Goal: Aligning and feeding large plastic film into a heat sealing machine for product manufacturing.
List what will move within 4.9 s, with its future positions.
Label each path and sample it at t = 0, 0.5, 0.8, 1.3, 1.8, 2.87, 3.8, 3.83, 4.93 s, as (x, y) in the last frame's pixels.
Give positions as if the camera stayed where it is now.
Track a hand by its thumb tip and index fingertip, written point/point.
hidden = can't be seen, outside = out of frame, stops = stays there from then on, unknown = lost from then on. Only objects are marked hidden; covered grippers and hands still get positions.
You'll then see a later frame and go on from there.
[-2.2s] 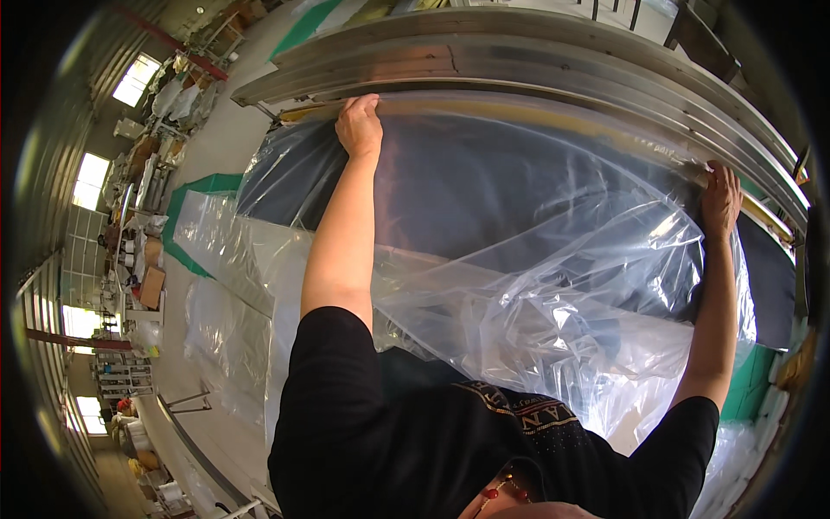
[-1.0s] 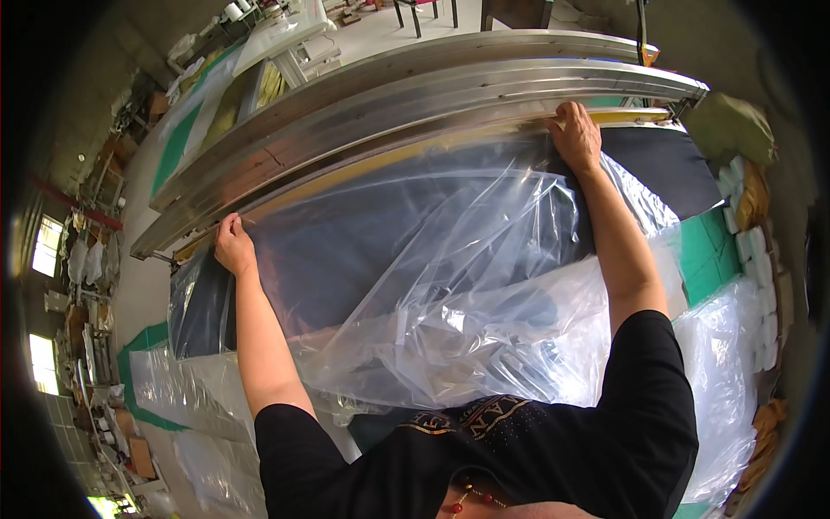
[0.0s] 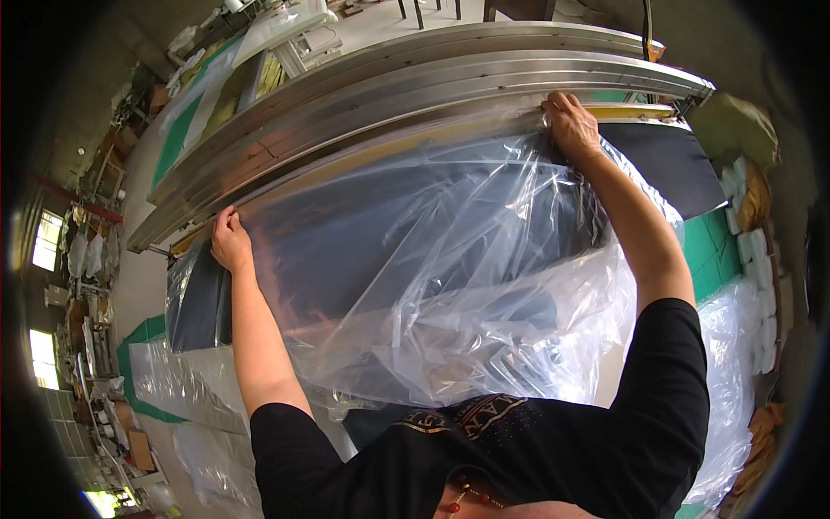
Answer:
large clear plastic film: (434, 272) (439, 271) (443, 272) (437, 273) (418, 285) (410, 343) (407, 346) (408, 347) (377, 354)
left hand: (234, 212)/(231, 207) (230, 212)/(220, 209) (224, 212)/(214, 213) (226, 213)/(217, 212) (236, 213)/(228, 210) (283, 274)/(277, 269) (343, 273)/(334, 260) (345, 274)/(335, 263) (283, 288)/(272, 283)
right hand: (554, 112)/(548, 104) (552, 107)/(566, 97) (556, 106)/(568, 99) (553, 108)/(569, 101) (566, 101)/(570, 107) (664, 231)/(669, 238) (395, 267)/(399, 253) (395, 267)/(399, 255) (396, 266)/(398, 260)

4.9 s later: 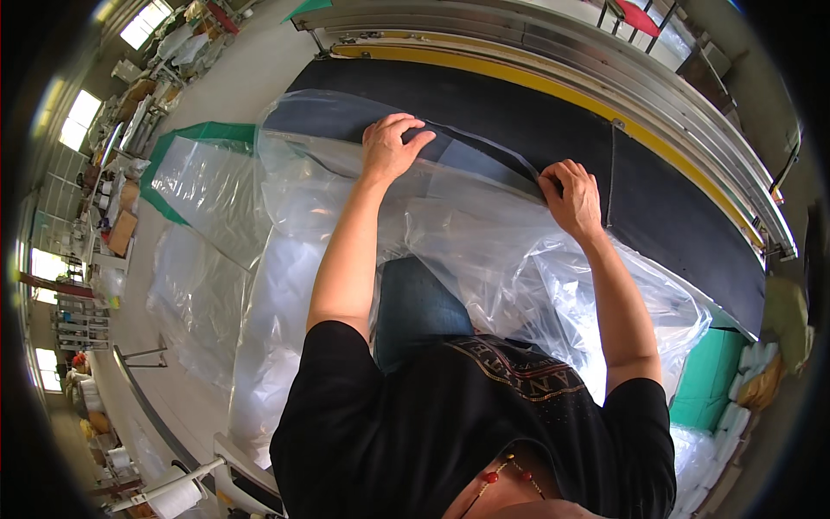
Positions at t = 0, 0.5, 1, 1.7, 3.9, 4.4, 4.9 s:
large clear plastic film: (473, 240) (458, 230) (454, 220) (452, 223) (482, 259) (410, 281) (472, 198)
left hand: (429, 134)/(420, 124) (437, 130)/(427, 112) (436, 125)/(426, 104) (428, 112)/(424, 106) (314, 191)/(312, 186) (148, 216)/(151, 217) (315, 71)/(295, 56)
right hand: (546, 179)/(549, 176) (473, 141)/(481, 125) (460, 117)/(461, 115) (464, 141)/(464, 134) unknown

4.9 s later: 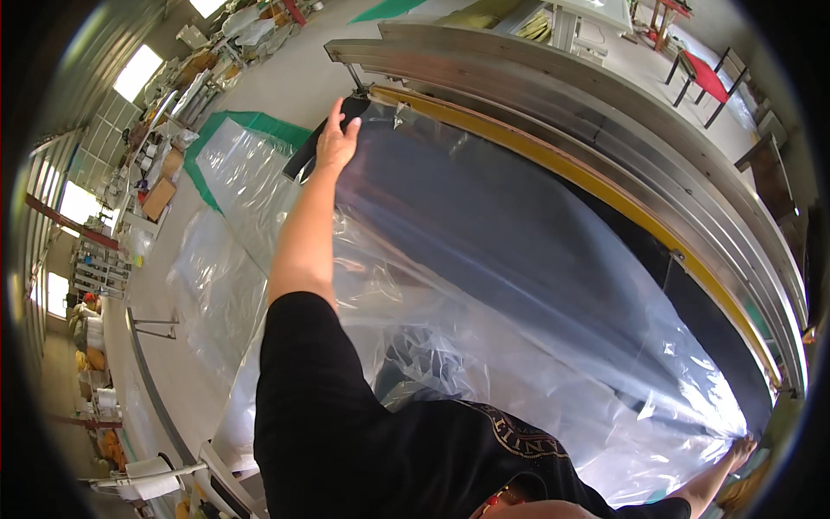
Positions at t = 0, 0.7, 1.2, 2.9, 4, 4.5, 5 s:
large clear plastic film: (499, 285) (512, 313) (587, 359) (642, 411) (603, 374) (590, 373) (571, 379)
left hand: (362, 121)/(344, 101) (452, 291)/(457, 299) (601, 476)/(635, 449) (594, 518)/(620, 515) (596, 245)/(593, 237) (556, 421)/(568, 408) (552, 434)/(558, 416)
right hand: (747, 436)/(748, 438) (768, 423)/(775, 419) (770, 408)/(769, 411) (768, 410)/(769, 413) (766, 443)/(765, 445) unknown

